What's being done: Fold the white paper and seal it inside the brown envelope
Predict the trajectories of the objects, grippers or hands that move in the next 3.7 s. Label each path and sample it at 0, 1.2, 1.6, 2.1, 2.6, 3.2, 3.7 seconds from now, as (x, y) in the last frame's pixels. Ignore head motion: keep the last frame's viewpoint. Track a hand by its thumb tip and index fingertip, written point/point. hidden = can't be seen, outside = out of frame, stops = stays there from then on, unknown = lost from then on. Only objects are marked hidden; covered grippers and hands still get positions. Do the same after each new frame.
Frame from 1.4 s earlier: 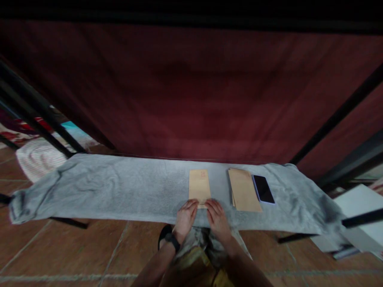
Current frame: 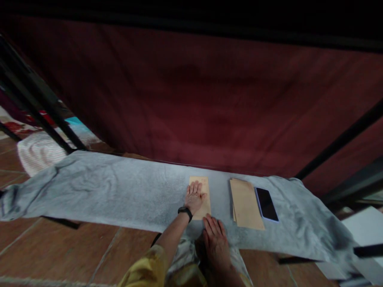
brown envelope: (199, 198) (200, 198) (200, 196) (199, 197) (200, 196) (208, 184) (205, 196)
left hand: (204, 195)/(201, 184) (203, 237)/(200, 216) (204, 240)/(202, 218) (203, 241)/(200, 218) (195, 219)/(194, 207) (211, 207)/(211, 198) (205, 219)/(206, 211)
right hand: (208, 232)/(203, 220) (210, 231)/(207, 219) (203, 231)/(200, 218) (204, 233)/(203, 218) (205, 229)/(203, 218) (213, 207)/(206, 210) (212, 217)/(206, 220)

